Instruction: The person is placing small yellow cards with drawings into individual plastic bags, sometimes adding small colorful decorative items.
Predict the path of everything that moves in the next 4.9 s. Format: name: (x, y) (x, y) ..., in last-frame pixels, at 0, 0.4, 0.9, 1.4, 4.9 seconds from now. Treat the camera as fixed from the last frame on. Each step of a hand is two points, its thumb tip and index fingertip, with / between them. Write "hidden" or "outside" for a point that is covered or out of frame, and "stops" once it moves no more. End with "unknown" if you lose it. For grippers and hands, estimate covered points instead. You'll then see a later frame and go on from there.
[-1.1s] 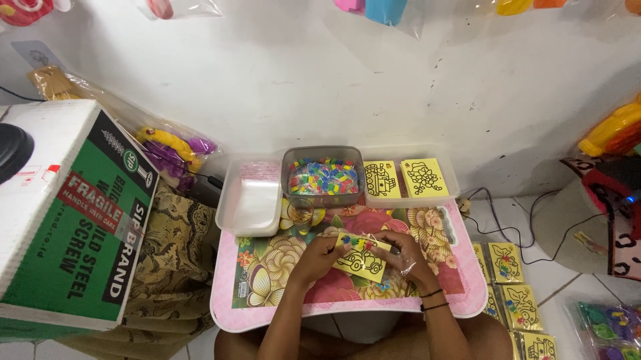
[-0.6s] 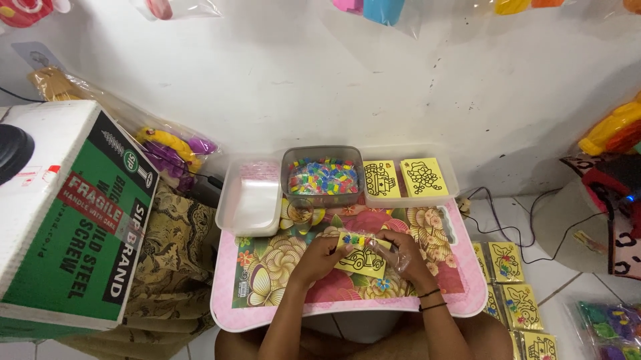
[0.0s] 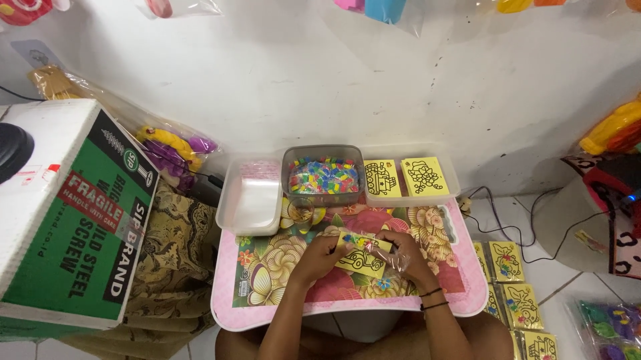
clear plastic bag with yellow car card and colorful pieces: (362, 255) (362, 255) (360, 252) (354, 239) (348, 237)
left hand: (349, 243)/(339, 261) (347, 245)/(341, 261) (345, 241)/(342, 258) (334, 234)/(340, 227) (331, 231)/(341, 237)
right hand: (370, 250)/(372, 246) (370, 248)/(374, 247) (374, 240)/(378, 248) (405, 230)/(400, 224) unknown

